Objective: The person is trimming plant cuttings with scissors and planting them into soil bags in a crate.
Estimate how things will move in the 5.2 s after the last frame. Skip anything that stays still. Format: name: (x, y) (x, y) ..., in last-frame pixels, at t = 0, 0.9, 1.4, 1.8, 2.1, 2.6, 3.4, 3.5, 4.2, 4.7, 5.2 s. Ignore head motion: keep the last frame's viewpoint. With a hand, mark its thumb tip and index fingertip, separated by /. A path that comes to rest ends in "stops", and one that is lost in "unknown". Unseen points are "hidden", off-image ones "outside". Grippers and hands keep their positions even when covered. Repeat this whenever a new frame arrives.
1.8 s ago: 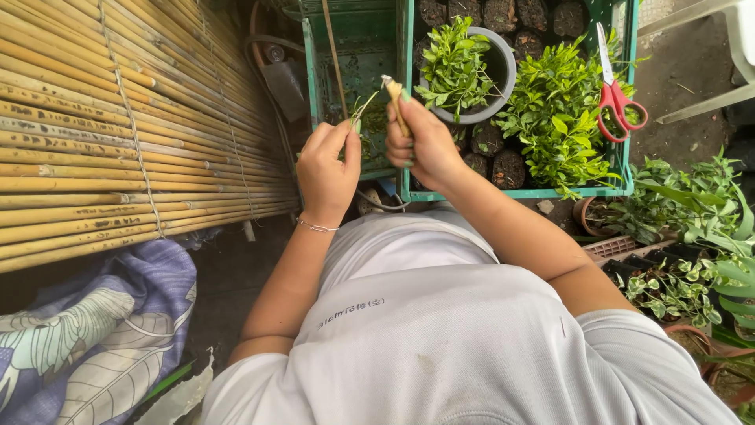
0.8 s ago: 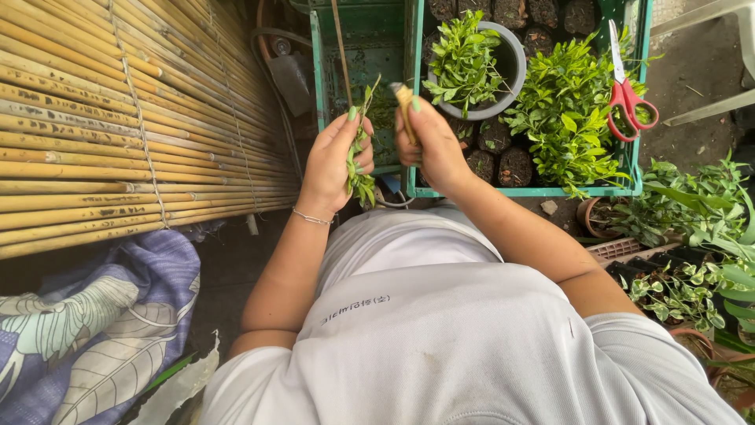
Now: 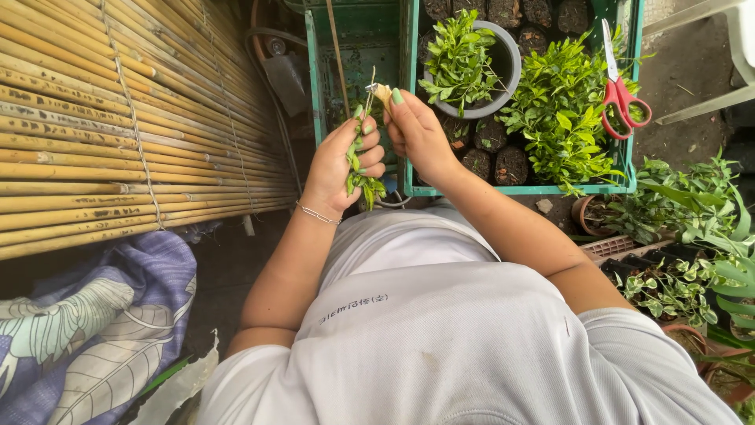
small yellow-handled knife: (385, 99) (422, 46) (444, 138) (515, 150) (626, 157) (655, 175) (542, 156) (552, 156) (577, 154) (582, 150) (571, 156)
leafy green plant cutting: (359, 151) (362, 150) (404, 124) (474, 132) (587, 137) (611, 155) (531, 139) (534, 137) (541, 145) (544, 144) (534, 145)
left hand: (358, 117)/(364, 133) (345, 124)/(362, 124) (395, 120)/(401, 110) (449, 127)/(452, 119) (489, 163)/(499, 152) (519, 131)/(542, 122) (531, 133)/(549, 107) (533, 130)/(554, 105) (531, 135)/(552, 108) (491, 157)/(533, 121) (509, 143)/(542, 116)
right hand: (396, 100)/(390, 121) (418, 56)/(412, 55) (406, 149)/(420, 112) (483, 143)/(486, 116) (593, 146)/(595, 129) (623, 167)/(627, 150) (537, 153)/(536, 140) (544, 152)/(539, 136) (549, 152)/(544, 136) (558, 149)/(557, 137) (545, 157)/(542, 141)

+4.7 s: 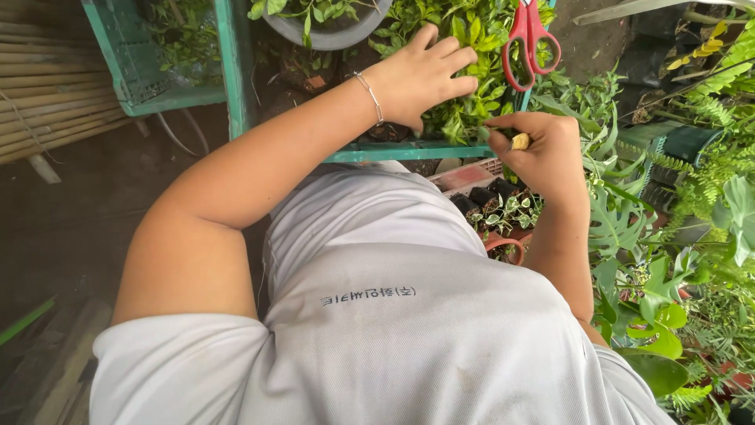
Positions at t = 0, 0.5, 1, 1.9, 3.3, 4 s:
small yellow-handled knife: (519, 142) (507, 149) (477, 133) (448, 126) (419, 126) (486, 151)
leafy green plant cutting: (479, 128) (468, 130) (452, 119) (424, 112) hidden hidden
left hand: (418, 128)/(470, 91) (440, 109)/(480, 83) (446, 104)/(473, 81) (441, 101)/(465, 77) (369, 112)/(367, 110) (395, 122)/(400, 120)
right hand: (493, 136)/(495, 120) (479, 145)/(478, 127) (458, 123)/(461, 109) (436, 116)/(439, 107) (437, 120)/(432, 119) (471, 155)/(474, 136)

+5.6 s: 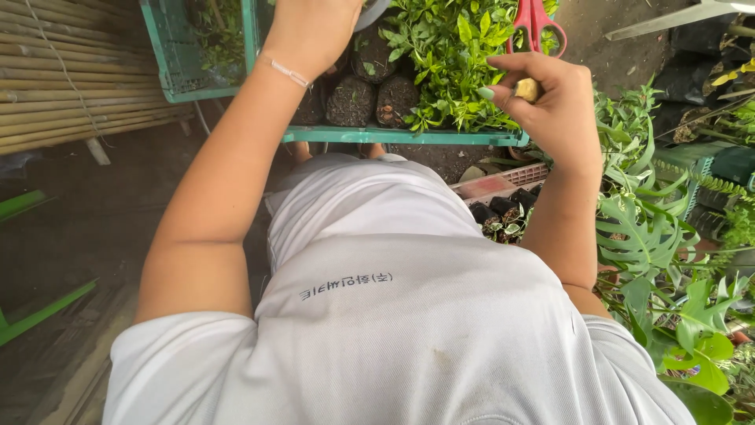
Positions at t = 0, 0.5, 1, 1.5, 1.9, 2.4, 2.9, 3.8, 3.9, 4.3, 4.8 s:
small yellow-handled knife: (526, 90) (515, 79) outside (532, 12) (636, 38) (552, 36) (487, 6) outside outside outside (509, 3)
leafy green plant cutting: hidden hidden (424, 26) (414, 43) (506, 87) (440, 68) (397, 4) (226, 51) (226, 44) (279, 48) (388, 35)
right hand: (495, 88)/(495, 60) (489, 91)/(491, 61) outside (461, 13)/(467, 8) (552, 38)/(552, 36) (483, 22)/(486, 11) (422, 11)/outside outside outside outside outside

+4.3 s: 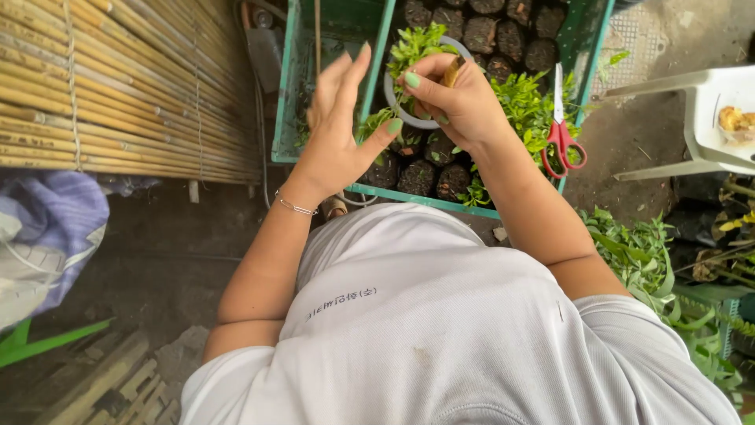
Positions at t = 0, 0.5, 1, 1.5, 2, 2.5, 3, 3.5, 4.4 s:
small yellow-handled knife: (452, 73) (546, 108) (531, 132) (490, 134) (406, 76) (368, 103) (374, 53) (370, 108) (382, 77)
leafy green plant cutting: (383, 118) (463, 117) (465, 135) (443, 140) (374, 133) (342, 131) (343, 135) (352, 145) (356, 150)
left hand: (399, 116)/(378, 73) (483, 109)/(485, 114) (492, 113)/(496, 115) (467, 118)/(465, 120) (377, 110)/(379, 114) (335, 108)/(344, 107) (335, 113)/(344, 110) (340, 112)/(346, 113) (349, 123)/(361, 122)
right hand: (412, 81)/(410, 81) (506, 98)/(505, 89) (549, 124)/(524, 125) (501, 123)/(483, 132) (415, 67)/(403, 83) (371, 85)/(364, 108) (380, 39)/(370, 63) (374, 92)/(374, 106) (362, 99)/(345, 67)

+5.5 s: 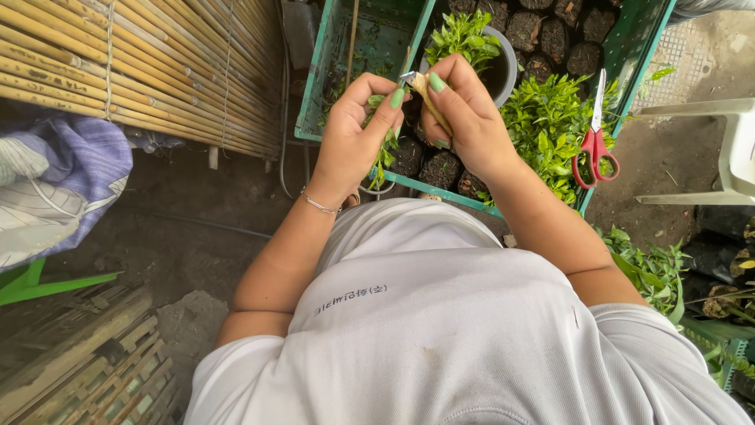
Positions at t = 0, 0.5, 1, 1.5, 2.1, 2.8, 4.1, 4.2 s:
small yellow-handled knife: (426, 97) (427, 100) (421, 81) (424, 83) (425, 51) (418, 100) (405, 73) (404, 72)
leafy green plant cutting: (386, 132) (385, 139) (390, 134) (380, 129) (389, 133) (381, 118) (375, 112) (374, 108)
left hand: (398, 98)/(403, 99) (404, 105)/(403, 103) (402, 108)/(398, 104) (390, 100)/(387, 99) (398, 105)/(394, 104) (402, 105)/(393, 104) (388, 100)/(377, 104) (386, 96)/(375, 99)
right hand: (436, 82)/(431, 90) (436, 85)/(433, 94) (433, 67)/(426, 77) (434, 62)/(431, 74) (434, 38)/(428, 52) (430, 96)/(430, 101) (415, 66)/(414, 76) (413, 60)/(411, 73)

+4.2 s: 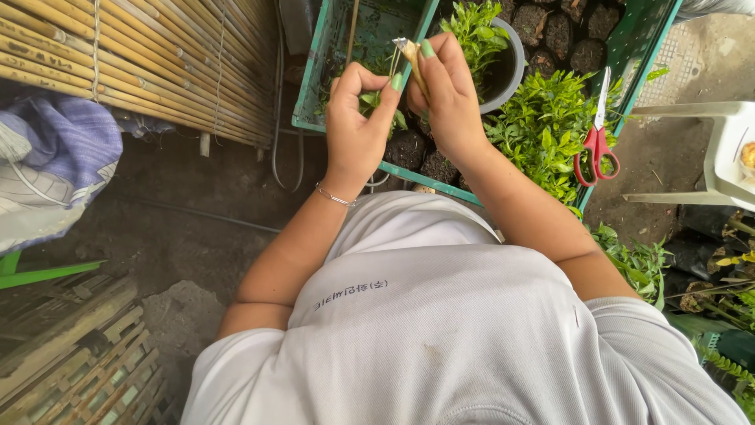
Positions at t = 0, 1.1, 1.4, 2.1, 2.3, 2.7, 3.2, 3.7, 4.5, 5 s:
small yellow-handled knife: (414, 64) (409, 89) (414, 83) (423, 76) (414, 90) (407, 79) (434, 36) (422, 75) (429, 79) (502, 150)
leafy green plant cutting: (382, 100) (383, 95) (383, 98) (378, 102) (381, 104) (380, 104) (367, 101) (375, 100) (388, 118) (463, 121)
left hand: (395, 88)/(384, 91) (384, 89)/(385, 92) (390, 85)/(386, 89) (386, 91)/(379, 97) (384, 93)/(384, 103) (385, 91)/(383, 101) (378, 87)/(370, 96) (399, 88)/(388, 91) (384, 87)/(390, 87) (448, 106)/(457, 105)
right hand: (425, 52)/(422, 65) (422, 78)/(418, 89) (427, 68)/(421, 80) (444, 54)/(436, 67) (424, 70)/(419, 86) (420, 62)/(414, 73) (444, 18)/(436, 31) (433, 58)/(426, 73) (439, 70)/(431, 75) (465, 140)/(477, 118)

